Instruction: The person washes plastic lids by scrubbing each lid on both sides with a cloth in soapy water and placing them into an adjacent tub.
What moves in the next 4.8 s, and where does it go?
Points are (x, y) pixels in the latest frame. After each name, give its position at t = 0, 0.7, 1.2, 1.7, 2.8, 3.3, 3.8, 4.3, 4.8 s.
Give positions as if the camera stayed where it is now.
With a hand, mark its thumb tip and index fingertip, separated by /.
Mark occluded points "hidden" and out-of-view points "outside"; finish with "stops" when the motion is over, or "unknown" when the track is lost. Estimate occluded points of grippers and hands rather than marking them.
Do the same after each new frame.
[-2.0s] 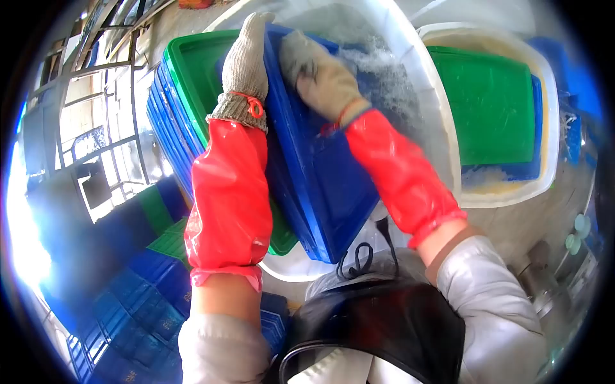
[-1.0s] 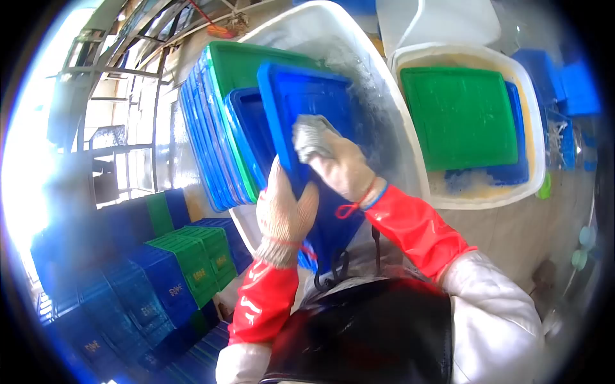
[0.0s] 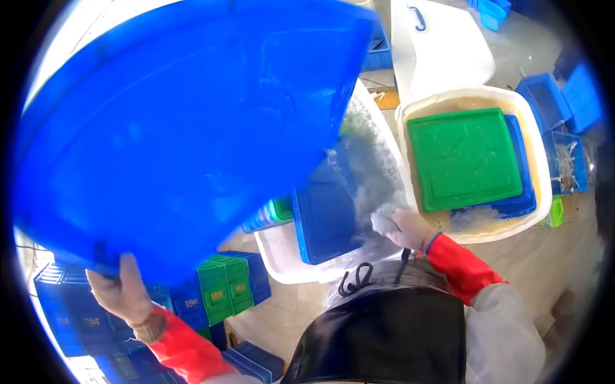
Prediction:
grey washing cloth: (384, 221) (306, 189) (307, 219) (360, 172) (374, 224) (379, 225) (355, 208) (358, 197) (312, 131)
blue plastic lid: (187, 130) (311, 200) (321, 184) (258, 238) (472, 147) stops
blue plastic lid: (329, 211) (329, 211) (329, 211) (329, 211) (329, 211) (329, 211) (331, 178) (319, 177) (324, 185)
left hand: (122, 256)/(103, 241) (255, 197)/(271, 188) (275, 196)/(271, 183) (215, 308)/(202, 279) (316, 123)/(311, 100) (304, 136)/(301, 115) (299, 134)/(291, 115) (288, 116)/(286, 106) (290, 115)/(304, 114)
right hand: (385, 230)/(381, 217) (301, 213)/(294, 189) (294, 250)/(295, 217) (356, 187)/(360, 185) (373, 236)/(376, 222) (383, 245)/(380, 227) (357, 219)/(350, 205) (354, 205)/(362, 199) (310, 143)/(313, 122)

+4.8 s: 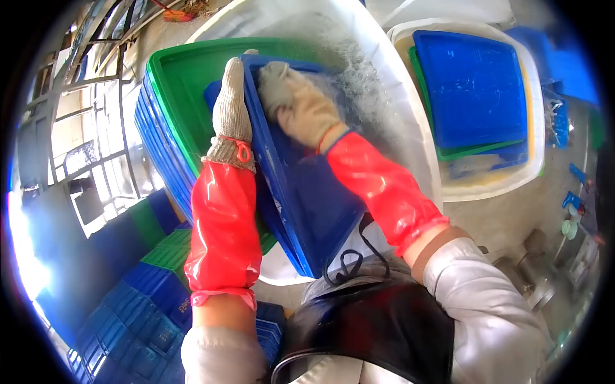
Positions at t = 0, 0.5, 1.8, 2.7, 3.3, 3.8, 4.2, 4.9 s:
grey washing cloth: (274, 86) (339, 183) (396, 205) (354, 168) (225, 130) (375, 210) (382, 211) (383, 204)
blue plastic lid: (307, 173) (316, 173) (66, 317) (274, 189) (236, 229) (175, 266) (469, 115) (477, 114)
left hand: (230, 65)/(254, 56) (308, 148)/(280, 120) unknown
right hand: (274, 109)/(273, 69) (336, 200)/(333, 177) (405, 213)/(396, 193) (346, 174)/(347, 160) (222, 157)/(217, 132) (381, 229)/(368, 207) (379, 229)/(383, 216) (379, 225)/(384, 212)

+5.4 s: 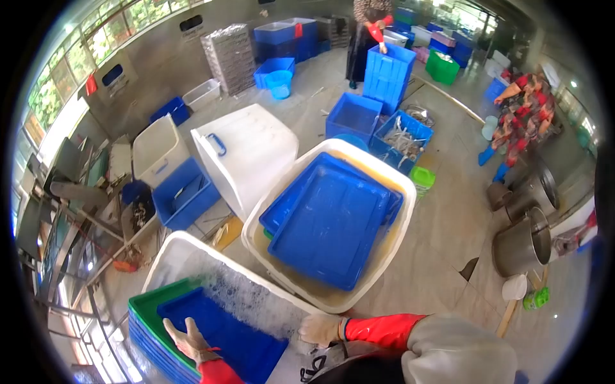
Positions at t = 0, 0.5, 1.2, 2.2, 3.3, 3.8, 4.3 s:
grey washing cloth: (305, 339) (231, 366) (211, 341) (177, 373) (290, 331) (229, 317) (202, 366)
blue plastic lid: (226, 336) (214, 332) (220, 335) outside (178, 371) (220, 358) (225, 354)
left hand: (188, 322)/(164, 320) (213, 358)/(210, 346) (208, 354)/(216, 348) outside outside (189, 371)/(184, 362) (192, 380)/(187, 372)
right hand: (317, 346)/(310, 338) (243, 370)/(220, 356) (216, 344)/(200, 336) (184, 374)/(172, 370) (306, 337)/(284, 333) (247, 339)/(237, 332) outside/(185, 374)

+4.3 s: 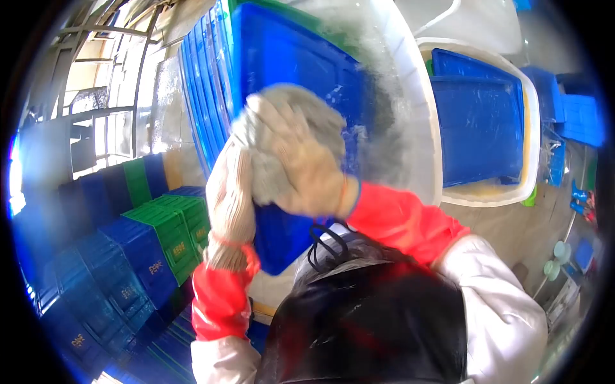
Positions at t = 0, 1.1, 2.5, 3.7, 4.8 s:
grey washing cloth: (283, 134) (395, 187) (380, 161) (308, 23) (320, 101)
blue plastic lid: (298, 130) (478, 124) (478, 114) stops
green plastic lid: (283, 12) (283, 12) (323, 80) (296, 69) (236, 252)
left hand: (244, 147)/(240, 127) (513, 195)/(538, 191) (279, 60)/(254, 32) (282, 53)/(276, 29) (241, 337)/(210, 312)
right hand: (259, 183)/(244, 130) (389, 203)/(388, 191) (371, 177)/(363, 154) (307, 30)/(308, 11) (316, 119)/(312, 93)

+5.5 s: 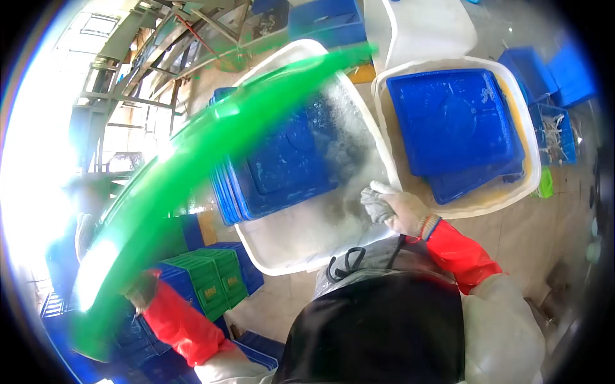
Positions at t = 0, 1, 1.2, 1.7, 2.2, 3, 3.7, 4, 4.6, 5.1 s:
grey washing cloth: (375, 204) (270, 175) (210, 145) (342, 202) (362, 212) (364, 216) (370, 213) (316, 188) (335, 180) (279, 118)
green plastic lid: (187, 163) (274, 165) (267, 201) (206, 204) (407, 113) (466, 110) stops
blue plastic lid: (283, 163) (283, 163) (283, 163) (283, 163) (283, 163) (273, 149) (223, 166) (281, 173) (283, 164) (290, 171)
dark grey plastic lid: hidden hidden hidden hidden hidden hidden (298, 153) (282, 230) stops
left hand: (104, 230)/(88, 221) (219, 165)/(228, 164) (215, 202)/(216, 194) (160, 268)/(148, 240) (413, 163)/(418, 157) (222, 95)/(229, 81) (295, 119)/(297, 84) (244, 131)/(233, 117) (241, 106)/(240, 98) (249, 112)/(259, 107)
right hand: (376, 191)/(368, 192) (261, 196)/(255, 164) (215, 155)/(205, 133) (346, 204)/(340, 195) (361, 220)/(360, 208) (364, 227)/(364, 209) (371, 217)/(362, 194) (317, 197)/(305, 175) (330, 192)/(337, 180) (278, 129)/(281, 111)

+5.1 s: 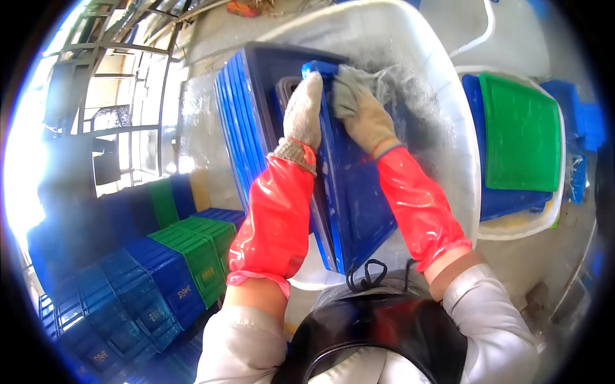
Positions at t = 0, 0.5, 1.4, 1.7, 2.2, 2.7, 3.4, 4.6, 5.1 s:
grey washing cloth: (348, 93) (391, 189) (395, 231) (432, 233) (387, 282) (388, 208) (396, 167) (416, 228) (429, 228)
blue plastic lid: (357, 178) (376, 172) (315, 325) hidden (338, 193) (327, 178) (269, 238) (526, 160) (526, 160)
dark grey plastic lid: (288, 94) (288, 94) (288, 94) (288, 94) (288, 94) (288, 94) (288, 94) (288, 94) (409, 213)
left hand: (310, 77)/(319, 71) (368, 221)/(346, 178) outside/(199, 357) unknown
right hand: (345, 110)/(351, 84) (383, 196)/(376, 184) (397, 235)/(389, 225) (432, 239)/(426, 218) (365, 317)/(356, 287) (375, 223)/(381, 204) (388, 193)/(387, 177) (414, 242)/(422, 230) (419, 242)/(425, 232)

